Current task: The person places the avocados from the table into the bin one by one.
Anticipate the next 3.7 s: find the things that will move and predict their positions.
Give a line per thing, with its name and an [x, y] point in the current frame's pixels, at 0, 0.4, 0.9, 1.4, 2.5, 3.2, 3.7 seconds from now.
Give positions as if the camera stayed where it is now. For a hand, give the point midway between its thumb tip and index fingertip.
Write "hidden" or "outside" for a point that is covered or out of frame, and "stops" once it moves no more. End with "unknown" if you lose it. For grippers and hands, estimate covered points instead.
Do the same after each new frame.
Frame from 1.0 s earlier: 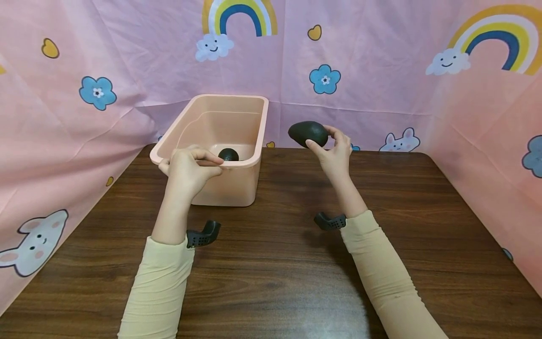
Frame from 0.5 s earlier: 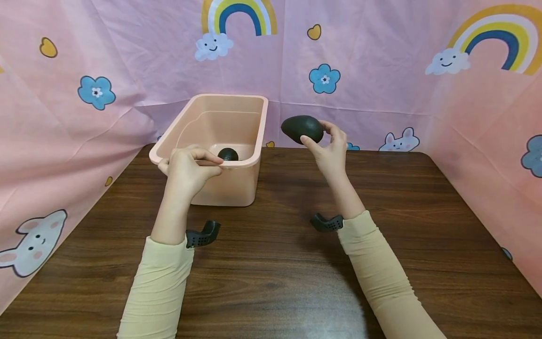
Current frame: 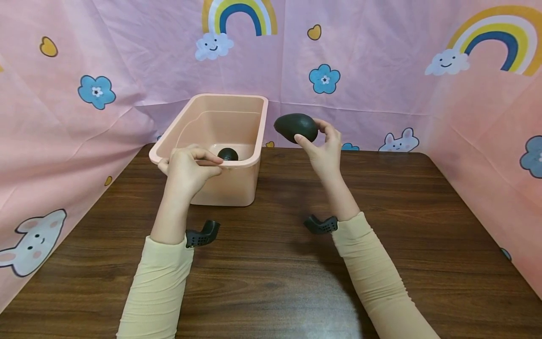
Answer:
dark green avocado: [296, 127] [290, 125] [282, 125] [273, 127] [257, 129] [247, 129] [242, 130]
right hand: [294, 129] [288, 127] [281, 127] [271, 128] [255, 128] [244, 128] [239, 128]

